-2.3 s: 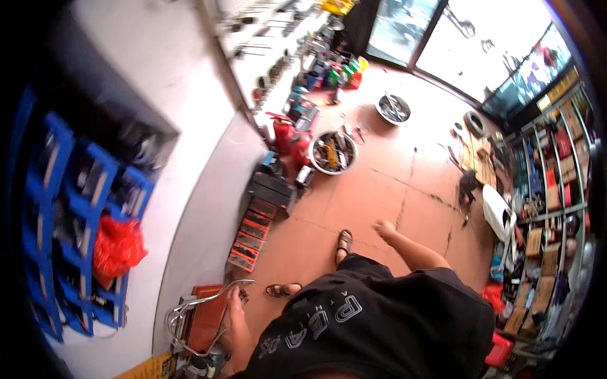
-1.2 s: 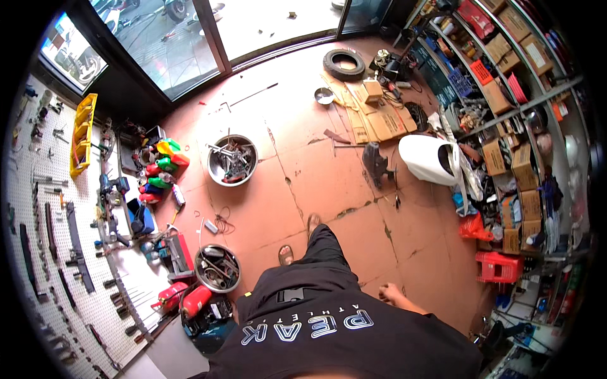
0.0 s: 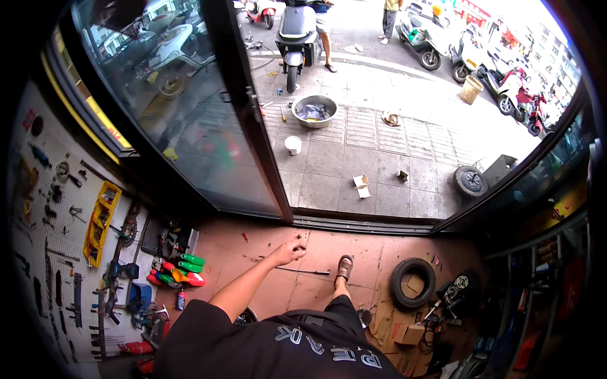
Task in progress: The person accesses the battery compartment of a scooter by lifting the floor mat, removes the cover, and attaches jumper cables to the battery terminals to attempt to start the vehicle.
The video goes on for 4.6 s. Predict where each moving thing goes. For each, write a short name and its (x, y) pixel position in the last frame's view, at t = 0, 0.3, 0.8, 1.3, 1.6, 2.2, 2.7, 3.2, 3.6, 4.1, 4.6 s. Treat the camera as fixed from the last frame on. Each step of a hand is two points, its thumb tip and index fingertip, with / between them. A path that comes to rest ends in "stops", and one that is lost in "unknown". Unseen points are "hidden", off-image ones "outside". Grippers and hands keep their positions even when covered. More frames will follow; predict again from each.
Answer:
left hand: (298, 255)/(298, 252) (270, 255)/(267, 255) (280, 216)/(283, 224) (269, 168)/(272, 175) (230, 128)/(233, 133) (189, 116)/(190, 121) (201, 74)/(201, 80) (175, 37)/(174, 41) (175, 30)/(173, 30) (177, 30)/(176, 30) (178, 32)/(177, 33)
right hand: (368, 339)/(368, 340) (387, 255)/(386, 257) (370, 155)/(370, 159) (333, 114)/(334, 117) (285, 84)/(286, 87) (276, 72)/(279, 74) (252, 73)/(256, 76) (234, 42)/(234, 44) (256, 49)/(256, 49) (196, 40)/(197, 42) (177, 40)/(177, 42)

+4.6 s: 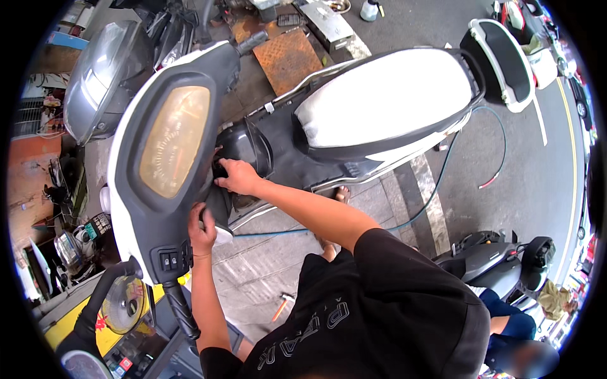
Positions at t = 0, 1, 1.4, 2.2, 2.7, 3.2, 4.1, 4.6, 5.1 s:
black helmet: (246, 147) (490, 84) (451, 55) (462, 64) (462, 78) stops
black rubber floor mat: (285, 156) (285, 156) (285, 156) (285, 156) (285, 156) (276, 156) (271, 135) (266, 115) (266, 115)
left hand: (207, 210)/(205, 204) (211, 198)/(210, 194) (198, 210)/(195, 206) (198, 215)/(194, 210) (196, 215)/(190, 207) (201, 207)/(197, 201) (203, 217)/(198, 211) (205, 201)/(203, 198) (205, 213)/(197, 208)
right hand: (217, 181)/(222, 169) (493, 54)/(494, 52) (413, 66)/(416, 69) (436, 90)/(440, 84) (330, 183)/(336, 178) (315, 177)/(325, 177) (266, 80)/(271, 75) (325, 217)/(324, 218) (280, 165)/(292, 156)

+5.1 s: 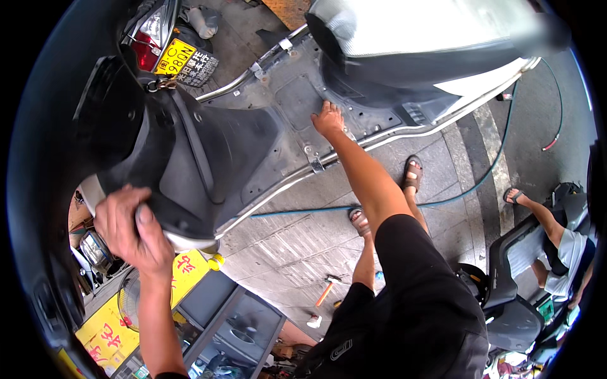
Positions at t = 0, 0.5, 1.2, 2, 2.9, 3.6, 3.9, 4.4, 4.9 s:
gray battery cover: (299, 101) (267, 112) (354, 185) (353, 175) (353, 175) hidden hidden hidden hidden
left hand: (146, 206)/(143, 196) (149, 212)/(148, 197) (146, 195)/(145, 188) (165, 194)/(162, 189) (262, 338)/(265, 333) (229, 306)/(232, 303) (151, 282)/(154, 275) (123, 233)/(125, 229) (138, 213)/(143, 214)
right hand: (312, 117)/(327, 103) (277, 125)/(286, 118) (366, 189)/(373, 181) (418, 163)/(417, 163) (262, 256)/(264, 245) (171, 221)/(176, 212) (165, 214)/(175, 211) (142, 176)/(149, 180) (106, 113)/(111, 110)

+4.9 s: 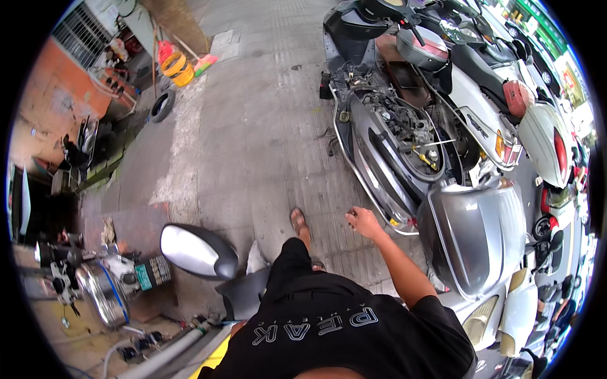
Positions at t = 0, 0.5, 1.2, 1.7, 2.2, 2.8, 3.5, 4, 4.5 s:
jumper cables with clamps and small box: hidden hidden (346, 68) (346, 68) (348, 66) (342, 74) (338, 44) (322, 22) (281, 56)
left hand: (239, 312)/(243, 313) (257, 115)/(256, 120) (300, 73)/(296, 81) (349, 63)/(343, 67) (352, 69)/(347, 73) (348, 80)/(344, 78) (308, 25)/(311, 21) (319, 22)/(328, 16) (322, 52)/(337, 50)
right hand: (347, 215)/(351, 217) (347, 157)/(347, 166) (358, 84)/(365, 91) (364, 74)/(374, 73) (370, 71)/(377, 73) (328, 73)/(342, 83) (306, 60)/(323, 71) (313, 47)/(325, 62) (267, 78)/(270, 105)

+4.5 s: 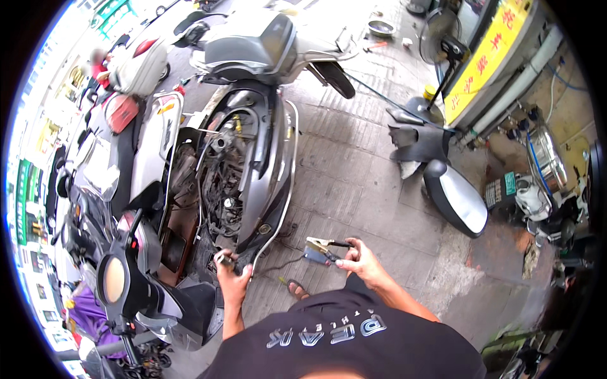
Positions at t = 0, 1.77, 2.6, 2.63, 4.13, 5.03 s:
jumper cables with clamps and small box: (313, 253) (377, 10) outside outside (271, 21) (280, 41)
left hand: (250, 264)/(233, 251) outside outside outside (283, 22)/(279, 26) (306, 30)/(304, 36)
right hand: (336, 264)/(346, 242) (410, 8)/(414, 13) outside outside (277, 21)/(270, 29) (277, 61)/(269, 62)

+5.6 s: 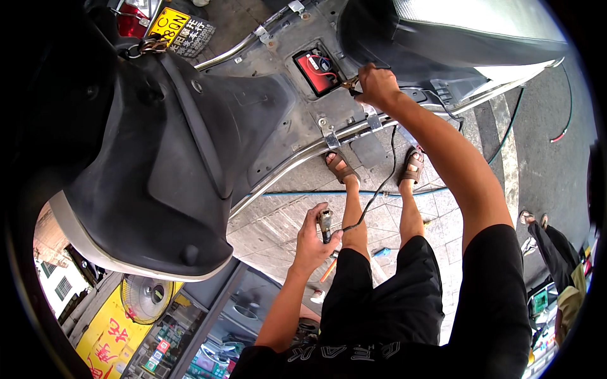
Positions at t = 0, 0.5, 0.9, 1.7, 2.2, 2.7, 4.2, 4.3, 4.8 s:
jumper cables with clamps and small box: (394, 152) (392, 167) (393, 152) (410, 127) (413, 128) (373, 90) (419, 128) (419, 128) (428, 146)
left hand: (338, 232)/(324, 205) (333, 232)/(319, 205) (333, 225)/(319, 196) (288, 101)/(299, 105) (271, 99)/(287, 101) (323, 167)/(330, 163) (307, 231)/(308, 223) (311, 238)/(310, 228) outside
right hand: (360, 98)/(366, 77) (335, 89)/(351, 76) (339, 85)/(357, 76) (319, 126)/(314, 135) (314, 142)/(323, 93) (320, 40)/(339, 34) (382, 265)/(379, 252) (402, 251)/(400, 236) (469, 207)/(473, 183)

